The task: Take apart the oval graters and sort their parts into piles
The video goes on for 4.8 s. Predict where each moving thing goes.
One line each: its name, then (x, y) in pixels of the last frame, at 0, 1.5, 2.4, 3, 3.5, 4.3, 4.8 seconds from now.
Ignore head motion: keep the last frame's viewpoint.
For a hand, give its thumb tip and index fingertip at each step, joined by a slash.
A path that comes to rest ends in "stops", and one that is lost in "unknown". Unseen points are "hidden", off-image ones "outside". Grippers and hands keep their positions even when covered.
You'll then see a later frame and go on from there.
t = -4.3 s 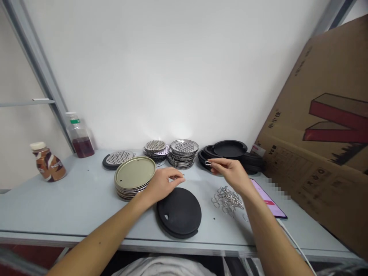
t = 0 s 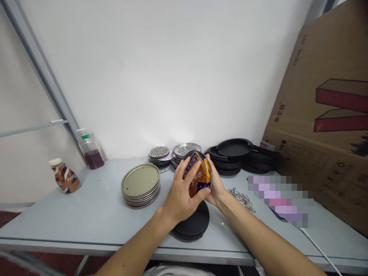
rimmed perforated metal plate: (200, 172) (188, 151) (184, 148) stops
small perforated metal disc: hidden (138, 157) (188, 169) (177, 183) (160, 151) stops
solid shiny metal tray: (197, 175) (136, 159) (185, 170) (176, 168) (198, 161) (144, 178) (140, 179)
left hand: (207, 190)/(201, 163) (129, 154)/(129, 150) (183, 176)/(172, 162) (162, 168)/(175, 166) unknown
right hand: (206, 156)/(191, 162) (199, 147)/(201, 150) (205, 159)/(198, 162) (187, 178)/(182, 167) (214, 150)/(214, 151) (156, 159)/(151, 159) (188, 182)/(187, 177)

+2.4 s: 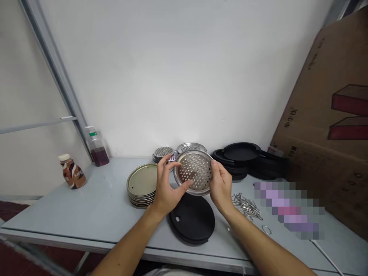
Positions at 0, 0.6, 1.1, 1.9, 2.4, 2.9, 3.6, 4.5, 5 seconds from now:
black plastic oval base: (192, 219) (192, 219) (192, 219) (192, 219) (192, 219) (192, 217) (194, 194) (183, 178) (166, 197)
small perforated metal disc: (194, 172) (183, 185) (165, 151) stops
solid shiny metal tray: (194, 172) (187, 170) (206, 164) (149, 178) (146, 179) (147, 181) (146, 180) (144, 179) (144, 179)
small metal wire hook: hidden hidden hidden hidden hidden hidden hidden (200, 172) (189, 181)
left hand: (191, 179)/(180, 164) (169, 169)/(182, 168) unknown
right hand: (214, 163)/(206, 165) (195, 181)/(192, 169) (222, 154)/(222, 154) (162, 160)/(157, 159) (194, 185)/(193, 179) (193, 206)/(196, 200) (201, 182)/(195, 177) (198, 176)/(196, 169) (194, 188)/(186, 180)

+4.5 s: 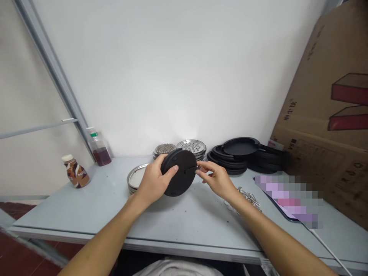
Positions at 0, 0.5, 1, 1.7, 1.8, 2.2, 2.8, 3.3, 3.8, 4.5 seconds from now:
black plastic oval base: (179, 172) (163, 192) (170, 190) (167, 195) (169, 199) (159, 232) (154, 219) (185, 205) (189, 216) (190, 205)
small metal wire hook: (198, 167) (187, 176) (191, 171) (191, 181) (193, 185) (184, 205) (185, 189) (197, 181) (195, 189) (193, 186)
left hand: (176, 166)/(175, 160) (156, 179)/(157, 167) (164, 183)/(161, 166) (159, 186)/(155, 169) (161, 190)/(157, 172) (153, 218)/(145, 198) (149, 212)/(143, 185) (177, 201)/(173, 188) (198, 197)/(195, 191) (196, 199)/(195, 184)
right hand: (196, 172)/(194, 165) (192, 183)/(185, 175) (196, 179)/(189, 170) (192, 181)/(191, 182) (192, 185)/(192, 186) (189, 207)/(186, 209) (188, 185)/(184, 187) (200, 183)/(199, 185) (198, 189)/(197, 193) (195, 184)/(196, 192)

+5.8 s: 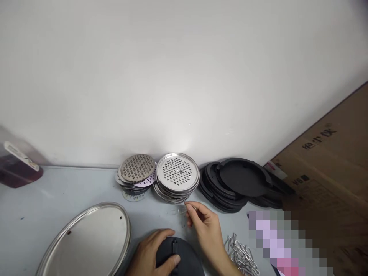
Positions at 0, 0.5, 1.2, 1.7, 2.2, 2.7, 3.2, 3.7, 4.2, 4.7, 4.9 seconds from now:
black plastic oval base: (175, 262) (249, 273) (224, 176) (218, 176) stops
small metal wire hook: (182, 209) hidden hidden hidden (178, 234) (175, 232) (178, 248) (175, 239) (174, 236) (175, 234) (176, 233)
left hand: (171, 253)/(174, 232) outside/(239, 252) (227, 209)/(226, 172) (227, 222)/(236, 207) (177, 241)/(176, 238) (174, 239)/(173, 229) (177, 253)/(183, 228) (175, 241)/(178, 231) (172, 237)/(176, 229) (171, 240)/(172, 230) (175, 246)/(179, 239)

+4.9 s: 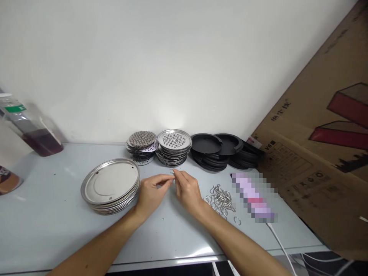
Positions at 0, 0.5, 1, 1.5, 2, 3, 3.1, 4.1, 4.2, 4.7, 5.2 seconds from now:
small metal wire hook: (173, 175) (225, 176) (222, 199) hidden hidden hidden hidden hidden hidden hidden hidden
left hand: (172, 181)/(175, 178) (179, 188)/(182, 187) (215, 201)/(224, 203) (198, 221)/(198, 190) (218, 257)/(219, 216) (79, 194)/(74, 176) (81, 194)/(82, 177) (113, 199)/(87, 180) (125, 213)/(113, 196) (196, 250)/(188, 214) (217, 264)/(208, 223)
right hand: (177, 177)/(170, 169) (228, 177)/(223, 175) (227, 200)/(223, 200) (223, 185)/(218, 180) (227, 201)/(230, 189) (158, 197)/(159, 178) (156, 209)/(155, 182) (184, 174)/(183, 180) (189, 170)/(189, 182) (189, 171)/(189, 180) (191, 169)/(190, 179)

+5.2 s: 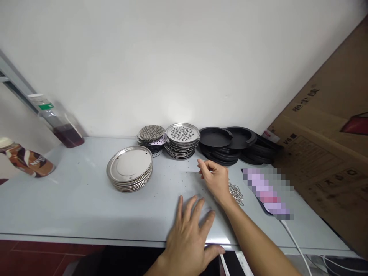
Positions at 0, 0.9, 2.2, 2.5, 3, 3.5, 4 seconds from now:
left hand: (224, 253)/(216, 213) (215, 246)/(220, 251) (257, 273)/(254, 275) (253, 275)/outside (209, 224)/(210, 222) (125, 153)/(126, 148) (113, 146)/(114, 144)
right hand: (200, 160)/(199, 170) (199, 161)/(199, 172) (191, 165)/(195, 178) (187, 167)/(191, 179) (193, 164)/(195, 175) (186, 163)/(185, 168) (179, 175)/(178, 169)

